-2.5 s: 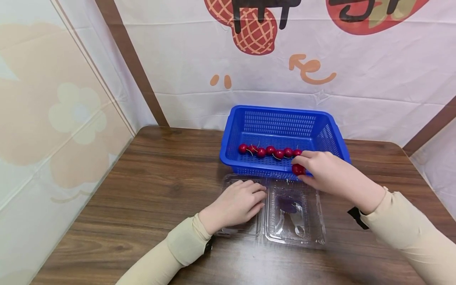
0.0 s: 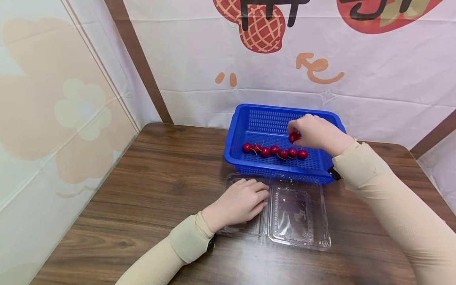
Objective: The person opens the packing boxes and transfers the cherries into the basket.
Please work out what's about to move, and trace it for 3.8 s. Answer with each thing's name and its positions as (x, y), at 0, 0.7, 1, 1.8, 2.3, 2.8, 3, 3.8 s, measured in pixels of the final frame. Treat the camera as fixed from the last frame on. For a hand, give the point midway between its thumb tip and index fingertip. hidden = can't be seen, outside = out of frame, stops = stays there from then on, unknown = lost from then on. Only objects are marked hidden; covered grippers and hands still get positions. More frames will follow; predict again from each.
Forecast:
red cherry: (294, 137) (297, 133) (301, 134) (307, 139) (310, 146) (309, 152) stops
right hand: (283, 140) (286, 136) (290, 138) (297, 142) (301, 148) (300, 153) stops

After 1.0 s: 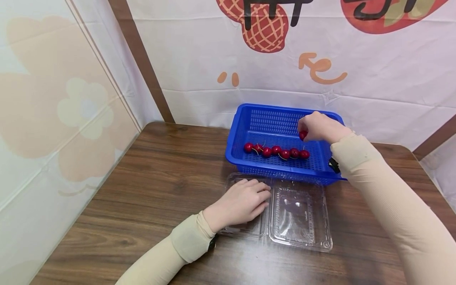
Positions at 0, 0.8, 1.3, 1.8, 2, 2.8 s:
red cherry: (303, 135) (309, 139) (312, 147) (311, 152) stops
right hand: (292, 138) (299, 142) (303, 148) (302, 153) stops

